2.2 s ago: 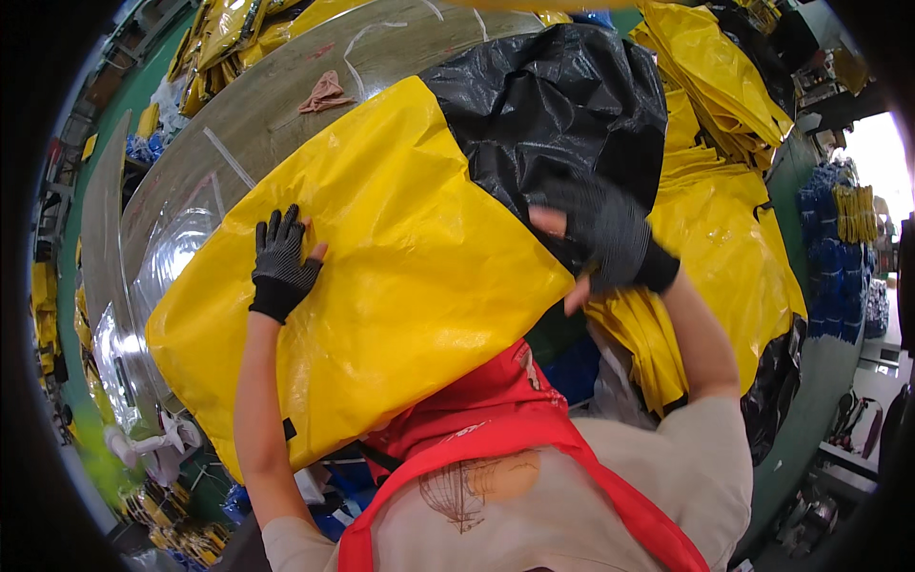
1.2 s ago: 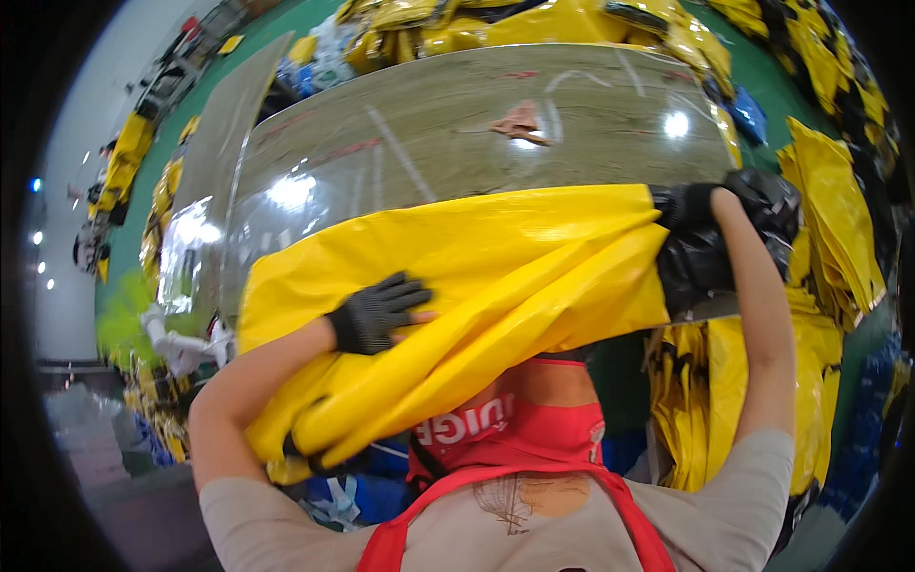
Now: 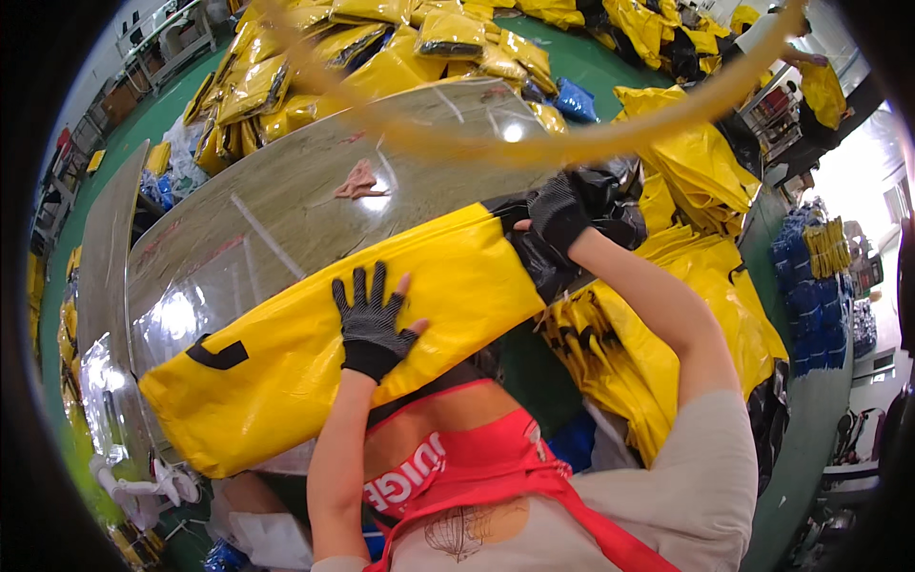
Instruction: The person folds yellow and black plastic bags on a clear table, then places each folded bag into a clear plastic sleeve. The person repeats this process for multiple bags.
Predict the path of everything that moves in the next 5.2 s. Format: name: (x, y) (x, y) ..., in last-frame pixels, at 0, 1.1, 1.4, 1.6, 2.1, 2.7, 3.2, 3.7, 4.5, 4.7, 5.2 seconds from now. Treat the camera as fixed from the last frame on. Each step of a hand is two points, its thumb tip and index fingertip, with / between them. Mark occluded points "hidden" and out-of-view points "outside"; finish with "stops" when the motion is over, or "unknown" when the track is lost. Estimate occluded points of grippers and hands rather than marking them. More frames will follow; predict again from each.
yellow and black plastic bag: (393, 312) (393, 304) (381, 301) (309, 340) (299, 363) (319, 367) (409, 305) (419, 305) (447, 329) stops
left hand: (409, 334)/(394, 292) (500, 262)/(484, 222) (493, 254)/(480, 221) (491, 339)/(491, 309) (341, 331)/(315, 290) (179, 458)/(183, 432) (450, 250)/(448, 242) (445, 251)/(446, 204) (389, 316)/(360, 229) (461, 356)/(432, 301) (346, 190)/(337, 185)
right hand: (520, 234)/(540, 197) (618, 251)/(615, 245) (534, 235)/(531, 212) (425, 308)/(393, 293) (341, 368)/(327, 320) (332, 353)/(319, 322) (329, 369)/(311, 341) (467, 272)/(466, 234) (512, 352)/(497, 339) (514, 379)/(497, 353) (532, 370)/(518, 349)

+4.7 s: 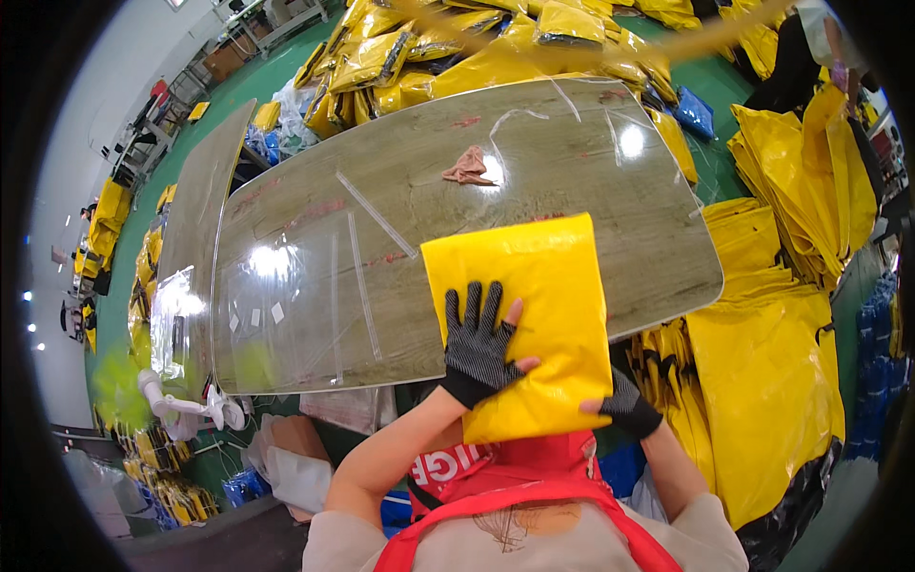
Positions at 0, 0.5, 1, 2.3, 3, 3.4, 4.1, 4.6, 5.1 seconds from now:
yellow and black plastic bag: (526, 326) (530, 326) (561, 323) (441, 414) (430, 415) (431, 409) (432, 412) (443, 413) (482, 404)
clear plastic sleeve: (307, 297) (307, 297) (365, 300) (405, 247) (413, 262) (407, 258) (419, 256) (429, 260) (441, 254)
left hand: (536, 359)/(520, 299) (452, 174)/(444, 168) (423, 338)/(409, 303) (387, 377)/(368, 338) (468, 400)/(471, 356) (464, 384)/(463, 350) (358, 348)/(340, 316) (367, 396)/(374, 371) (418, 397)/(421, 380)
right hand: (582, 392)/(573, 362) (602, 387)/(594, 362) (636, 369)/(623, 343) (498, 315)/(498, 308) (527, 315)/(528, 321) (518, 300)/(522, 297) (520, 328)/(507, 324) (523, 336)/(521, 346) (553, 333)/(533, 337)

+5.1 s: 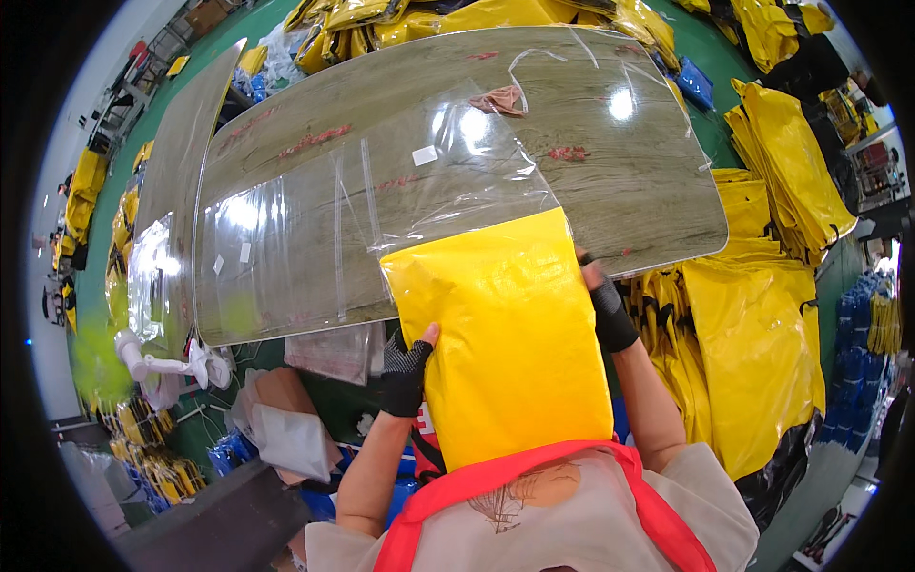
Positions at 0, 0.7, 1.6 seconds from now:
clear plastic sleeve: (460, 179) (477, 194) (476, 205)
left hand: (433, 330)/(433, 312) (434, 335)/(430, 303) (482, 338)/(470, 293)
right hand: (579, 263)/(556, 268) (574, 313)/(568, 302) (505, 332)/(509, 279)

